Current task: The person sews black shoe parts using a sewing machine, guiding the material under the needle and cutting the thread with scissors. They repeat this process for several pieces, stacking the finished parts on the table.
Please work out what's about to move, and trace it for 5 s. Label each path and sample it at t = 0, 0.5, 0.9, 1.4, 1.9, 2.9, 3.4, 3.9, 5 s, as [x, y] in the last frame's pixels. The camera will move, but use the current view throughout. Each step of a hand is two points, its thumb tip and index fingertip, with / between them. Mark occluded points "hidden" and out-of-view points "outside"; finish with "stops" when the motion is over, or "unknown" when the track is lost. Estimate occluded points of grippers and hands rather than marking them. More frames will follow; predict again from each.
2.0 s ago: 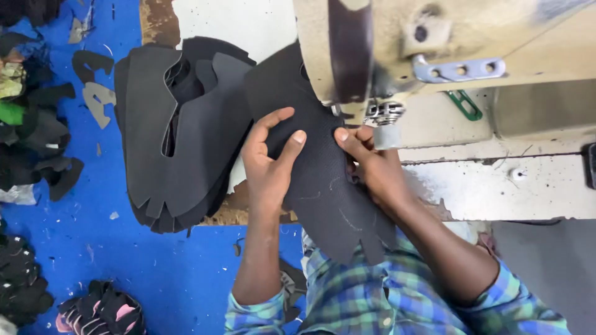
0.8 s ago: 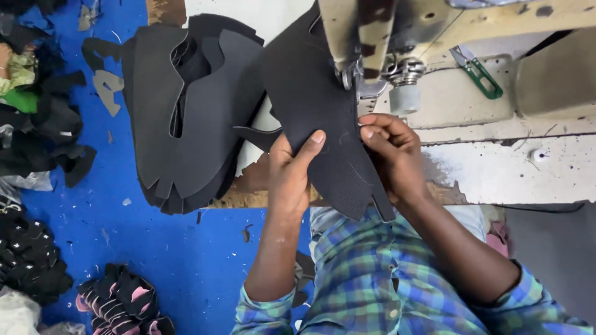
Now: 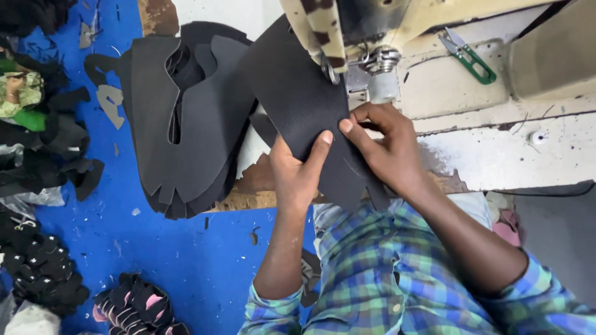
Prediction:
black shoe upper piece: [309, 107] [312, 110] [332, 130] [332, 131] [319, 128] [339, 106] [357, 150] [355, 156] [348, 138]
left hand: [327, 134]/[317, 121] [319, 130]/[310, 115] [319, 105]/[309, 100] [319, 92]/[305, 88] [272, 112]/[280, 115] [347, 143]/[339, 141] [358, 145]/[350, 136] [324, 131]/[327, 127] [311, 107]/[314, 79]
right hand: [346, 125]/[353, 124] [348, 122]/[346, 135] [354, 114]/[347, 119] [358, 132]/[345, 120] [372, 135]/[361, 132] [392, 155]/[381, 120] [367, 132]/[371, 119] [360, 129]/[361, 123] [365, 120]/[357, 121]

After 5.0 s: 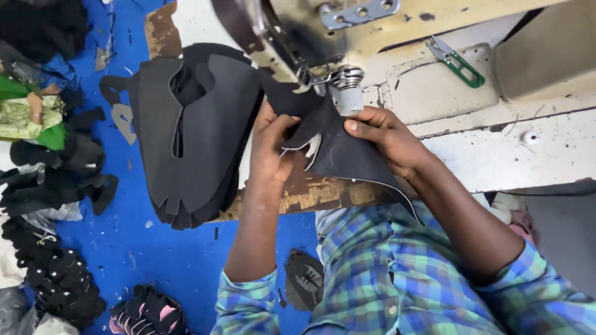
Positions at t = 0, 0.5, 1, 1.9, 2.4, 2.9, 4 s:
black shoe upper piece: [333, 144] [333, 149] [351, 163] [325, 147] [304, 160] [310, 171] [312, 159]
left hand: [294, 117]/[296, 91] [295, 97]/[288, 95] [250, 76]/[264, 71] [290, 96]/[279, 81] [279, 89]/[279, 80] [280, 79]/[281, 72] [298, 127]/[292, 106]
right hand: [349, 126]/[343, 128] [355, 131]/[338, 123] [349, 123]/[337, 115] [349, 116]/[342, 115] [339, 115]/[338, 114] [349, 129]/[343, 117] [343, 130]/[335, 126]

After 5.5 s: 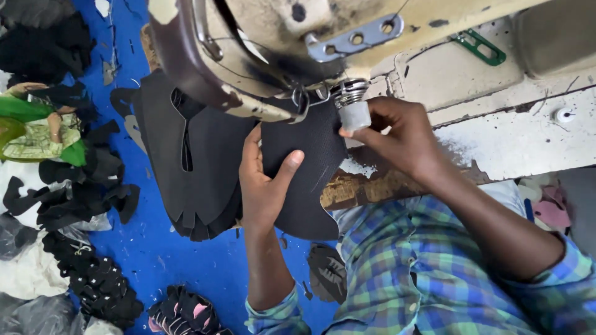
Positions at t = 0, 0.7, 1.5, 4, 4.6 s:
black shoe upper piece: [307, 154] [308, 146] [306, 155] [258, 152] [258, 152]
black shoe upper piece: [201, 154] [201, 154] [201, 154] [184, 192] [284, 211]
left hand: [299, 153]/[271, 120] [300, 152]/[277, 122] [293, 130]/[270, 108] [236, 208]/[202, 191] [357, 218]/[346, 196]
right hand: [347, 135]/[347, 123] [339, 141]/[349, 156] [335, 126]/[339, 135] outside [362, 191]/[357, 172]

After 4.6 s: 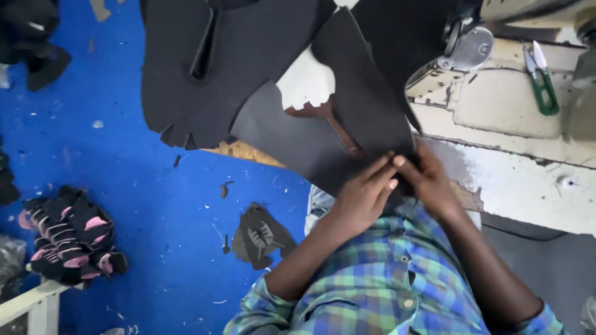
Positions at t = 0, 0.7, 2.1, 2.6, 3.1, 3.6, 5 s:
black shoe upper piece: [349, 135] [365, 197] [418, 155] [398, 212] [365, 244] [342, 245] [409, 187]
left hand: [391, 184]/[392, 157] [437, 306]/[449, 276] [392, 182]/[392, 180] [401, 179]/[398, 153] [384, 230]/[372, 219] [355, 236]/[345, 222] [368, 181]/[381, 167]
right hand: [396, 163]/[396, 144] [410, 239]/[402, 223] [408, 181]/[410, 173] [419, 213]/[422, 200] [412, 246]/[403, 235] [393, 242]/[388, 231] [438, 156]/[432, 119]

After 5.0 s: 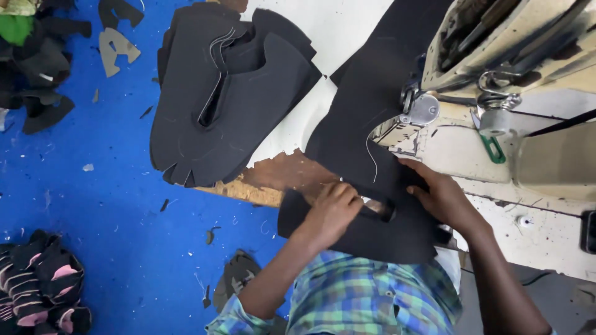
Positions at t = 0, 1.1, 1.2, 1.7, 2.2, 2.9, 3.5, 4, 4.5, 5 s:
black shoe upper piece: [386, 219] [371, 241] [369, 239] [365, 239] [370, 234] [370, 230] [376, 193] [372, 150] [372, 139] [367, 138]
left hand: [349, 216]/[360, 202] [363, 284]/[367, 278] [363, 285]/[367, 280] [362, 288]/[354, 281] [365, 257]/[358, 254] [369, 239]/[350, 237] [375, 179]/[368, 138] [369, 158]/[358, 131] [364, 126]/[357, 104] [364, 115]/[361, 93]
right hand: [409, 193]/[402, 161] [377, 283]/[378, 279] [376, 283]/[375, 279] [370, 276]/[373, 277] [371, 275]/[377, 263] [379, 251]/[379, 238] [389, 177]/[387, 181] [399, 144]/[389, 154] [399, 127]/[389, 138] [400, 125]/[386, 132]

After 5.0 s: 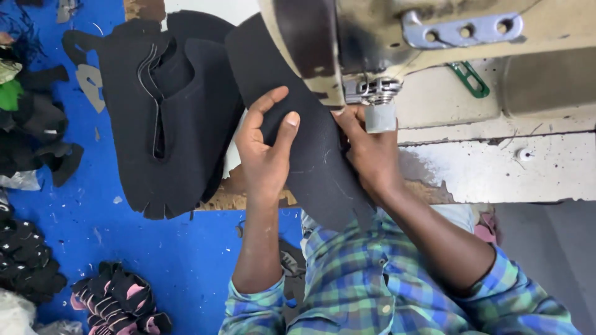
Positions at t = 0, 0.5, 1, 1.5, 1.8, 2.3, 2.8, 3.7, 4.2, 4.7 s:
black shoe upper piece: [309, 135] [313, 124] [315, 121] [314, 120] [313, 113] [325, 145] [321, 134] [320, 132] [325, 130] [331, 141]
left hand: [295, 115]/[285, 92] [297, 132]/[278, 109] [314, 138]/[312, 121] [316, 139]/[313, 130] [313, 135]/[311, 130] [311, 130]/[307, 123] [304, 106]/[298, 101] [305, 97]/[296, 91] [303, 146]/[301, 117] [335, 135]/[339, 122]
right hand: [340, 109]/[330, 120] [348, 134]/[345, 121] [352, 135]/[348, 125] [348, 136]/[351, 140] [346, 134]/[343, 142] [347, 125]/[343, 131] [352, 157]/[337, 123] [360, 148]/[336, 122] [385, 195]/[374, 132] [387, 149]/[381, 131]

